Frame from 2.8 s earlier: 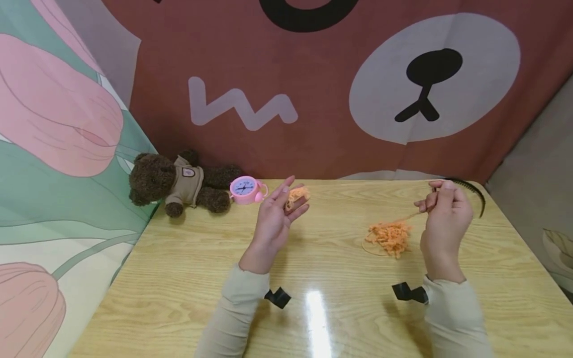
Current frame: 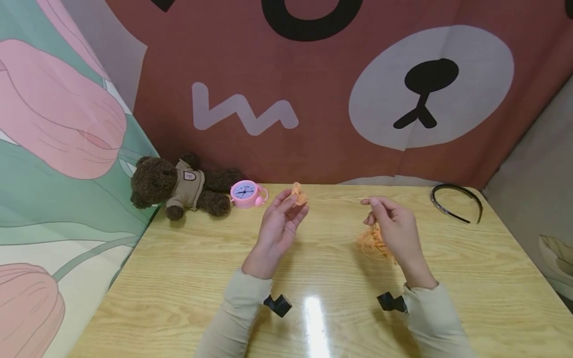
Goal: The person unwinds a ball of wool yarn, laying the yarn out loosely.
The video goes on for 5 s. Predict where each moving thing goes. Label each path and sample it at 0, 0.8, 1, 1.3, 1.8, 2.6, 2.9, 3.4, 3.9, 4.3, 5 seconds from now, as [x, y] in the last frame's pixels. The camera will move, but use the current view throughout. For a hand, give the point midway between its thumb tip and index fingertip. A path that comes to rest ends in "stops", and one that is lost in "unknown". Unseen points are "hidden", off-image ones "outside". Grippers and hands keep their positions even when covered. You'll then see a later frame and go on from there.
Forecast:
orange wool yarn: [299, 195] [292, 192] [302, 196] [313, 205] [302, 190] [288, 188] [302, 195] [321, 205] [347, 214] [327, 228] [296, 198]
left hand: [297, 193] [289, 189] [298, 192] [312, 199] [296, 192] [283, 188] [297, 192] [317, 200] [321, 200] [335, 215] [294, 193]
right hand: [368, 200] [444, 187] [408, 187] [341, 208] [359, 209] [446, 187] [394, 195] [338, 222] [346, 222] [349, 226] [398, 196]

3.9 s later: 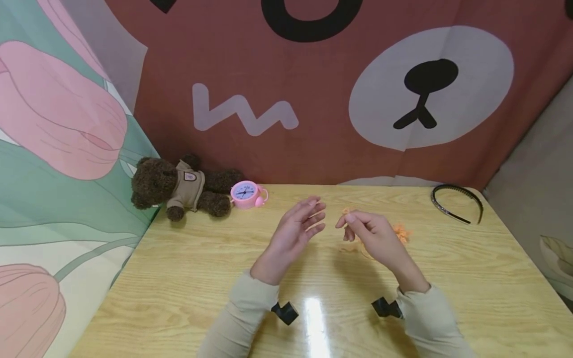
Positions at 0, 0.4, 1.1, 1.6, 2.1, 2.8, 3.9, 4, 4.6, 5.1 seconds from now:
orange wool yarn: [347, 215] [327, 228] [296, 198] [286, 199] [315, 204] [326, 203] [316, 204] [307, 195] [378, 249] [344, 230]
left hand: [321, 200] [335, 215] [294, 194] [280, 190] [310, 197] [311, 201] [314, 199] [302, 195] [290, 195] [348, 234]
right hand: [346, 223] [349, 226] [398, 196] [464, 191] [360, 203] [379, 197] [382, 197] [377, 200] [378, 200] [346, 223]

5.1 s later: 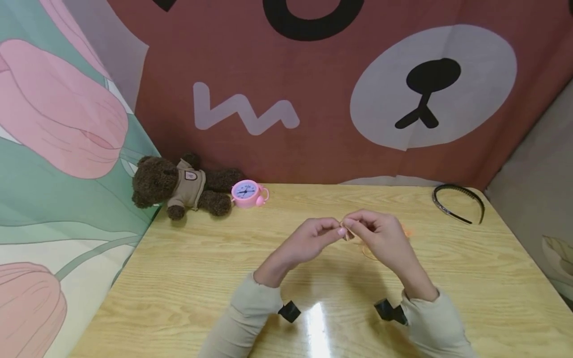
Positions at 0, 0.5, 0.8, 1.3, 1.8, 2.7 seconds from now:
orange wool yarn: [345, 230] [328, 214] [346, 202] [349, 192] [347, 191] [338, 193]
left hand: [349, 234] [321, 216] [317, 198] [282, 188] [247, 184] [234, 177]
right hand: [347, 223] [370, 207] [399, 196] [429, 191] [444, 192] [426, 208]

